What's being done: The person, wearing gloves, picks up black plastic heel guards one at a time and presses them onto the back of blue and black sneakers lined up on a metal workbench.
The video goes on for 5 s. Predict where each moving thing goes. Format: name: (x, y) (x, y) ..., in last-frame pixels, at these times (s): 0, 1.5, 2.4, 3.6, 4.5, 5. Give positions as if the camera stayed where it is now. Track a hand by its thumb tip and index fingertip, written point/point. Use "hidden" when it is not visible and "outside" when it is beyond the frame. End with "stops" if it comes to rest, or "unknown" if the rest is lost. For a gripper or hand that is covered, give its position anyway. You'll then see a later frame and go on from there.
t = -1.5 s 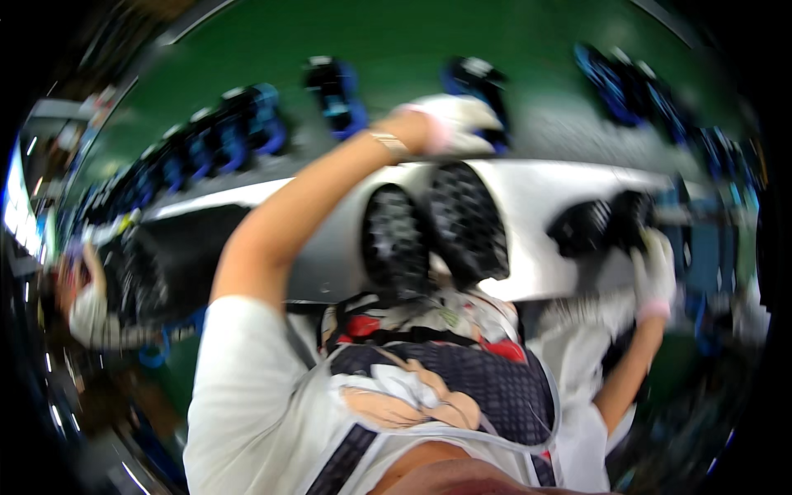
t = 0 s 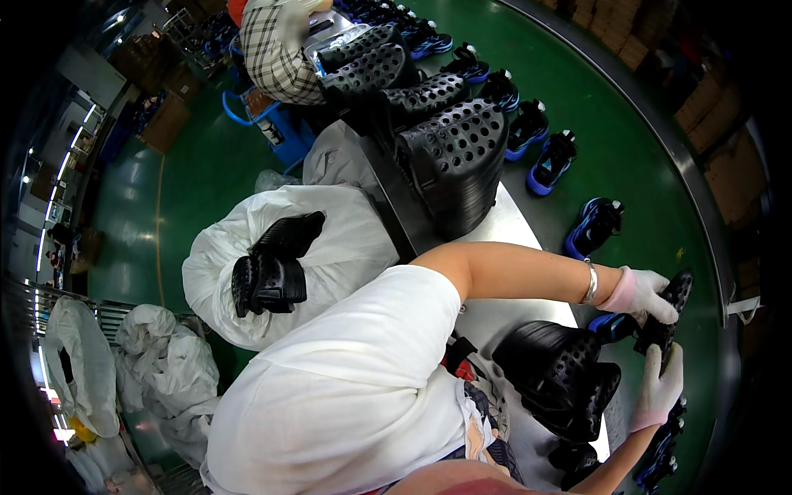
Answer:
black and blue sneaker: (613, 327) (640, 302) (629, 298) (617, 263) (612, 252) (605, 243)
black and blue sneaker: (662, 402) (662, 402) (662, 402) (671, 383) (639, 333) (650, 361)
black and blue sneaker: hidden hidden (678, 404) (676, 414) (635, 363) (624, 350)
black perforated plastic guard: (663, 316) (635, 331) (611, 328) hidden hidden hidden
left hand: (672, 320)/(670, 315) (611, 341)/(617, 335) (596, 337)/(599, 329) (593, 284)/(595, 268) (589, 278)/(588, 259) (585, 262)/(592, 237)
right hand: (655, 350)/(662, 347) (645, 333)/(642, 357) (621, 317)/(623, 321) (667, 374)/(666, 379) (634, 353)/(634, 360) (609, 468)/(608, 468)

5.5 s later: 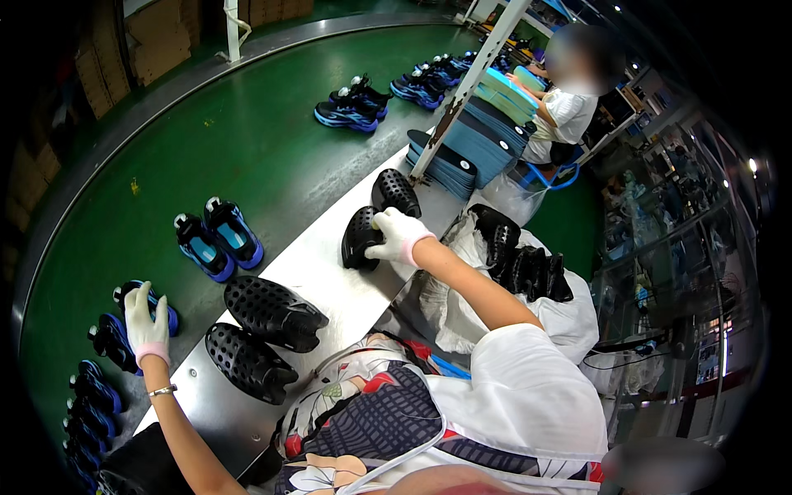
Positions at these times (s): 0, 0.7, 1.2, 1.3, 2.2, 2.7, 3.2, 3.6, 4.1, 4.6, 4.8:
black and blue sneaker: (148, 307) (119, 343) stops
black and blue sneaker: (203, 247) (203, 247) (189, 258) (187, 260) (171, 274) (166, 278) (160, 273) (163, 281) (167, 277) (156, 294) (137, 310)
black perforated plastic guard: (364, 235) (175, 238) (143, 258) (136, 262) (198, 268) (197, 277) hidden hidden hidden hidden hidden
left hand: (157, 302)/(144, 286) (134, 235)/(175, 222) (125, 254)/(140, 238) (122, 252)/(133, 238) (199, 286)/(195, 282) (200, 291)/(195, 289) (201, 307)/(193, 294) (200, 314)/(196, 306) (199, 304)/(192, 303) (175, 309)/(164, 296) (192, 305)/(182, 286)
right hand: (369, 255)/(378, 229) (210, 263)/(201, 214) (168, 280)/(190, 255) (161, 283)/(183, 256) (203, 260)/(221, 241) (190, 269)/(196, 261) (178, 288)/(174, 279) (175, 294)/(170, 291) (163, 285)/(163, 275) (398, 188)/(401, 184) (416, 206)/(415, 199)

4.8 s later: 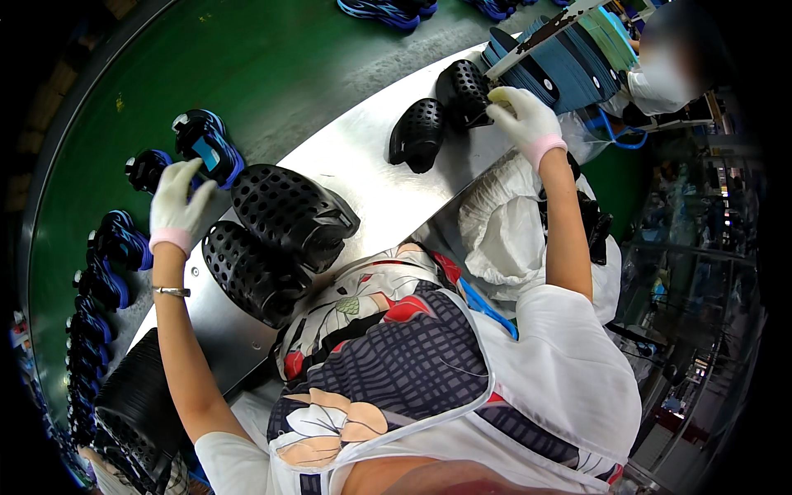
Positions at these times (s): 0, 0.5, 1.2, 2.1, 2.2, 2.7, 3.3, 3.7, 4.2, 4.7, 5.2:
black and blue sneaker: (209, 147) (204, 145) (206, 168) (199, 166) (200, 166) (182, 159) (182, 169) (190, 170) (187, 174) stops
black perforated plastic guard: (464, 92) (459, 91) (152, 160) (177, 146) (181, 144) (216, 148) hidden hidden hidden hidden hidden
left hand: (206, 185)/(196, 163) (220, 165)/(214, 155) (129, 174)/(158, 136) (203, 174)/(198, 165) (209, 175)/(202, 164) (222, 166)/(218, 160) (218, 178)/(212, 169) (230, 182)/(220, 179) (227, 184)/(219, 184) (221, 186)/(214, 185) (209, 183)/(196, 184)
right hand: (493, 108)/(493, 99) (479, 117)/(479, 100) (183, 176)/(179, 150) (195, 148)/(224, 128) (200, 143)/(229, 124) (218, 147)/(248, 130) (190, 166)/(202, 154) (199, 177)/(205, 169) (188, 180)/(186, 172) (181, 186)/(182, 180) (206, 121)/(213, 114)

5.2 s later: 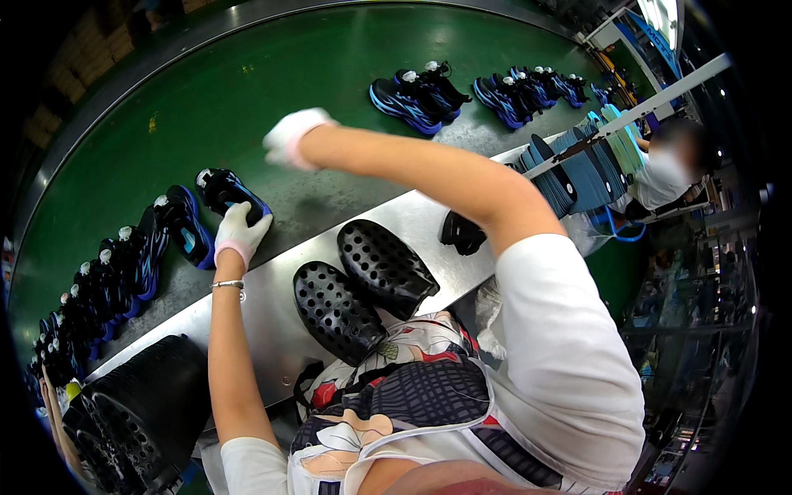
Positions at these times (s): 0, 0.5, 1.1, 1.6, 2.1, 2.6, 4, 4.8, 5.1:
black and blue sneaker: (234, 200) (249, 183) (244, 190) (248, 196) (196, 226) stops
black and blue sneaker: (405, 105) (400, 110) (315, 177) (315, 177) (315, 177) (315, 177) (278, 178) (257, 182) (258, 185)
black and blue sneaker: (436, 93) (425, 96) (352, 157) (341, 158) stops
black perforated plastic guard: (463, 230) (463, 230) (463, 230) (463, 230) (464, 218) (471, 203) (302, 183) hidden hidden
left hand: (265, 217)/(249, 213) (267, 214)/(254, 210) (262, 209)/(245, 198) (257, 208)/(237, 186) (257, 202)/(248, 184) (264, 194)/(260, 183) (309, 209)/(306, 199) (292, 219)/(290, 209) (295, 221)/(290, 210)
right hand: (283, 159)/(288, 155) (427, 107)/(437, 102) (357, 160)/(358, 153) (484, 227)/(488, 209) (473, 233)/(479, 209) (476, 223)/(488, 193) (311, 175)/(334, 157) (268, 195)/(265, 189) (268, 191)/(263, 187)

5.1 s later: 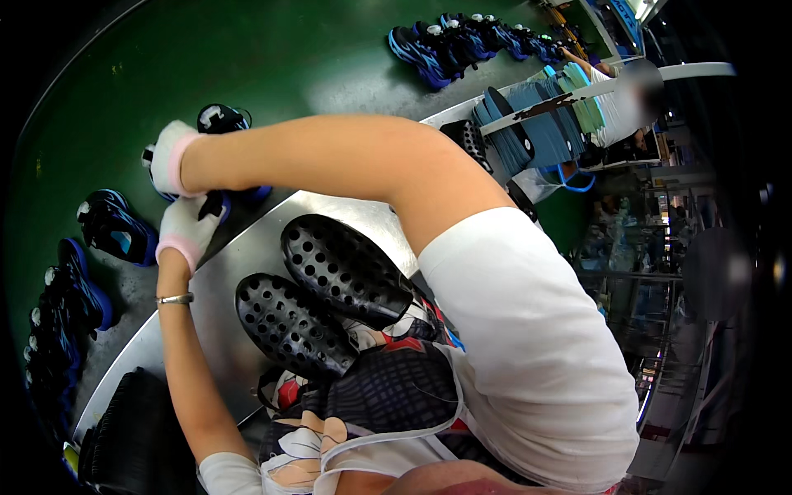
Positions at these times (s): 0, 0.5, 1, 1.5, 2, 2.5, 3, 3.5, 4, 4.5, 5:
black and blue sneaker: (176, 176) (165, 180) (169, 181) (161, 195) (151, 196) (153, 199) (124, 219) stops
black and blue sneaker: (233, 146) (233, 146) (233, 146) (233, 146) (233, 146) (233, 146) (191, 182) (182, 201) (182, 201) (166, 189) (167, 176)
black perforated plastic guard: (452, 149) (452, 149) (452, 149) (452, 149) (452, 149) (444, 152) (443, 150) (254, 150) (152, 194) (192, 201) (187, 190)
left hand: (218, 210)/(212, 198) (207, 211)/(203, 198) (203, 204)/(189, 191) (160, 182)/(127, 174) (140, 186)/(127, 185) (135, 193)/(123, 180) (203, 207)/(193, 197) (190, 150)/(212, 127) (138, 183)/(155, 162) (209, 218)/(196, 203) (214, 197)/(207, 193)
right hand: (183, 184)/(179, 179) (183, 188)/(177, 179) (435, 116)/(440, 111) (429, 172)/(430, 168) (470, 168)/(475, 165) (452, 170)/(460, 153) (452, 167)/(460, 152) (318, 165)/(310, 121) (176, 213)/(203, 171) (209, 188)/(236, 167) (176, 175)/(196, 159)

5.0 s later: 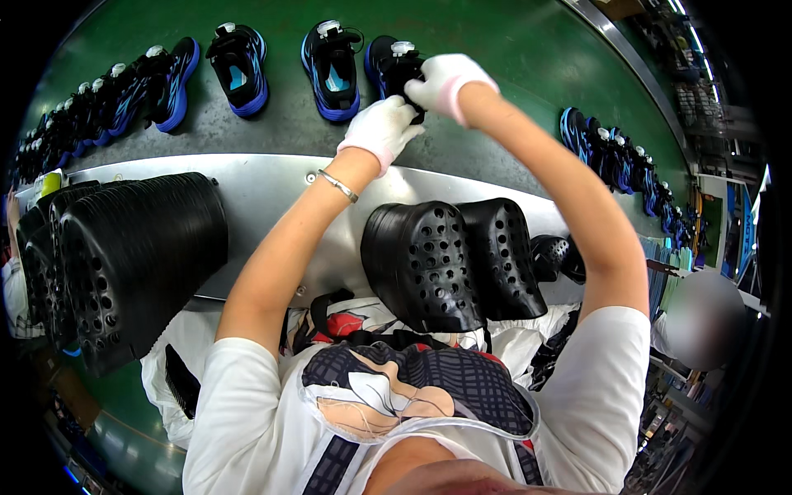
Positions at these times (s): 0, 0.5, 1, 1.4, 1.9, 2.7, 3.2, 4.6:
black and blue sneaker: (395, 77) (391, 81) (379, 82) (369, 84) (358, 83) (345, 84) (344, 78) (393, 83)
black and blue sneaker: (575, 140) (575, 140) (575, 140) (575, 140) (556, 139) (450, 100) (447, 92) hidden
black and blue sneaker: (599, 151) (599, 151) (599, 151) (599, 151) (584, 151) (489, 110) (483, 104) (483, 104)
black perforated plastic guard: (548, 256) (548, 256) (548, 256) (548, 256) (548, 256) (548, 256) (540, 246) (537, 143)
left hand: (418, 129)/(411, 119) (410, 139)/(402, 129) (397, 136)/(390, 120) (386, 130)/(371, 123) (375, 119)/(356, 109) (368, 121)/(350, 108) (363, 108)/(349, 85) (517, 81)/(511, 57)
right hand: (418, 86)/(434, 90) (404, 100)/(408, 100) (391, 103)/(388, 96) (378, 92)/(379, 86) (587, 143)/(595, 147) (490, 108)/(494, 109) (538, 252)/(556, 240) (516, 165)/(533, 92)

